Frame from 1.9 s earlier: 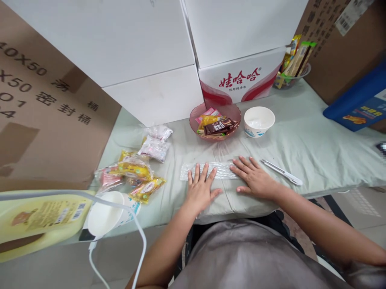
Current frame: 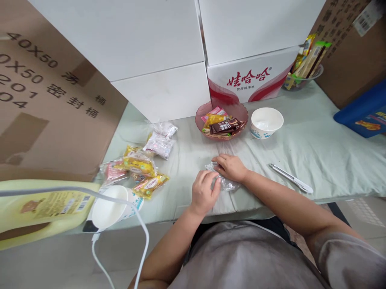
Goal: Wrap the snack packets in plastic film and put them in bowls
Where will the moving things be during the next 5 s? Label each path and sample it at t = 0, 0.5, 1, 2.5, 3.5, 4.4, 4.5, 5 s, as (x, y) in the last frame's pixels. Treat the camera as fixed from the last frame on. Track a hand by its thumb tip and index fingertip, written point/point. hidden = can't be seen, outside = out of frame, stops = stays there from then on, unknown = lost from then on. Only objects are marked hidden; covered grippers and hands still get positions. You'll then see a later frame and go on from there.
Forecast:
clear plastic film: (222, 177) (222, 174) (233, 194) (247, 142) (266, 127) hidden hidden hidden
clear plastic film: (159, 145) (159, 145) (159, 145) (159, 145) (154, 148) (240, 178) (234, 175) (223, 174)
brown and white snack packet: (159, 145) (159, 145) (159, 145) (159, 145) (155, 148) (239, 179) (232, 175) (234, 177)
white utility knife: (292, 178) (292, 178) (292, 178) (292, 178) (292, 178) (258, 171) (263, 171) (279, 170)
left hand: (218, 179)/(220, 176) (218, 175)/(219, 169) (230, 189)/(234, 180) (216, 176)/(220, 173) (171, 155)/(170, 143) (232, 182)/(235, 171) (232, 182)/(224, 167) (194, 169)/(190, 165)
right hand: (215, 167)/(211, 161) (227, 188)/(223, 174) (239, 210)/(235, 207) (252, 149)/(244, 150) (274, 151)/(271, 149) (265, 178)/(256, 174) (251, 184)/(240, 181) (277, 171)/(272, 168)

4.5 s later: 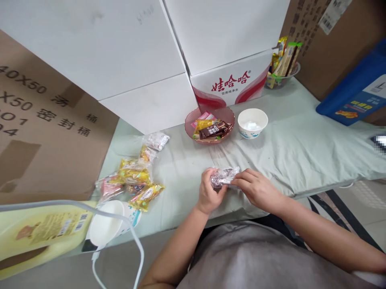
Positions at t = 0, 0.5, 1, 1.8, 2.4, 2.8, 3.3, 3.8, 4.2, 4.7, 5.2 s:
clear plastic film: (224, 177) (215, 177) (221, 183) (223, 188) (221, 183) (221, 183) (222, 184) (220, 182) (216, 179) (217, 176) (219, 176)
brown and white snack packet: (224, 177) (227, 179) (225, 179) (225, 173) (219, 115) stops
white utility knife: (251, 169) (267, 167) (281, 171) stops
left hand: (226, 183)/(215, 170) (187, 175)/(183, 171) (221, 203)/(221, 198) (221, 177)/(224, 165) (222, 146)/(223, 141) (204, 174)/(201, 161) (197, 215)/(201, 217) (191, 183)/(192, 183) (189, 171)/(188, 171) (191, 167)/(189, 164) (224, 190)/(227, 175)
right hand: (243, 184)/(232, 182) (267, 168)/(263, 165) (243, 220)/(234, 201) (230, 195)/(231, 162) (231, 192)/(230, 168) (238, 194)/(235, 169) (258, 206)/(252, 207) (252, 177)/(248, 172) (247, 169)/(244, 163) (243, 165)/(242, 159) (244, 159)/(240, 153)

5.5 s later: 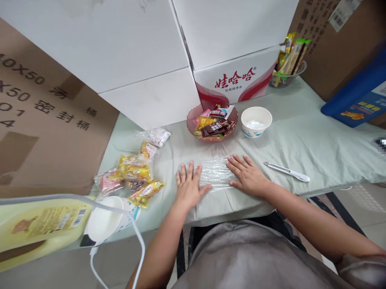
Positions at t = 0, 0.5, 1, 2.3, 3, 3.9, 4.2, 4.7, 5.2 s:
clear plastic film: (215, 174) (218, 175) (218, 173) (224, 186) (240, 181) (240, 184) (241, 179) (239, 179) (235, 176)
left hand: (210, 184)/(200, 165) (184, 197)/(190, 197) (184, 176)/(184, 171) (232, 201)/(228, 181) (243, 207)/(232, 175) (236, 183)/(234, 184) (233, 182)/(231, 183) (236, 184)/(236, 182) (224, 178)/(232, 166)
right hand: (228, 182)/(225, 164) (256, 185)/(251, 184) (250, 161)/(249, 161) (250, 207)/(242, 200) (240, 169)/(235, 162) (233, 168)/(232, 161) (244, 167)/(241, 162) (243, 200)/(237, 197) (232, 168)/(233, 166)

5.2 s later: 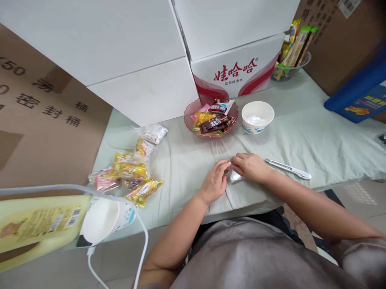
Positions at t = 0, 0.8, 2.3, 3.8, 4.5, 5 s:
clear plastic film: (154, 133) (154, 133) (157, 133) (227, 171) (229, 175) (239, 195)
red and white snack packet: (156, 133) (156, 133) (158, 133) (227, 171) (236, 171) (236, 171)
left hand: (224, 176)/(232, 164) (225, 173)/(227, 165) (168, 135)/(166, 129) (216, 176)/(218, 175) (211, 179)/(204, 161) (234, 225)/(235, 218)
right hand: (232, 165)/(233, 164) (239, 171)/(234, 172) (268, 172)/(265, 170) (230, 184)/(228, 161) (248, 162)/(243, 151) (257, 192)/(260, 196)

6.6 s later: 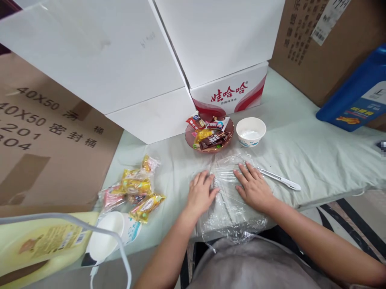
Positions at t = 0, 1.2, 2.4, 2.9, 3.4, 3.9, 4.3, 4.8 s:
clear plastic film: (229, 201) (227, 200) (226, 190) (226, 188) (226, 186) (224, 186) (221, 183) (220, 184)
left hand: (217, 188)/(215, 176) (194, 210)/(200, 215) (226, 201)/(227, 186) (227, 207)/(222, 184) (198, 215)/(204, 213) (191, 196)/(193, 195) (192, 186)/(191, 184) (189, 182)/(188, 177)
right hand: (237, 185)/(234, 171) (270, 213)/(259, 206) (254, 184)/(251, 174) (241, 197)/(237, 177) (260, 201)/(255, 193) (255, 197)/(250, 190) (251, 173)/(249, 174) (246, 172)/(249, 170)

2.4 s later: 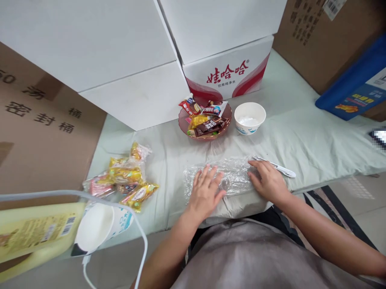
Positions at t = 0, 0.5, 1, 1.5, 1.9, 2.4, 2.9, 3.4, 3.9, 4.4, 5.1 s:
clear plastic film: (222, 178) (222, 176) (222, 175) (220, 174) (217, 172) (215, 173) (226, 175) (237, 191) (232, 176) (235, 175) (233, 179)
left hand: (222, 189)/(223, 175) (223, 195)/(218, 172) (194, 204)/(199, 202) (186, 185)/(188, 184) (186, 175)/(186, 173) (184, 171)/(182, 166) (203, 177)/(204, 170) (243, 213)/(250, 207) (228, 172)/(225, 158) (228, 170)/(226, 157) (233, 175)/(235, 169)
right hand: (250, 172)/(247, 162) (236, 185)/(233, 166) (255, 188)/(250, 181) (251, 185)/(246, 178) (247, 161)/(245, 162) (243, 160)/(245, 159) (253, 168)/(253, 169) (248, 187)/(243, 188) (239, 186)/(241, 187) (249, 182)/(239, 177) (239, 195)/(234, 194)

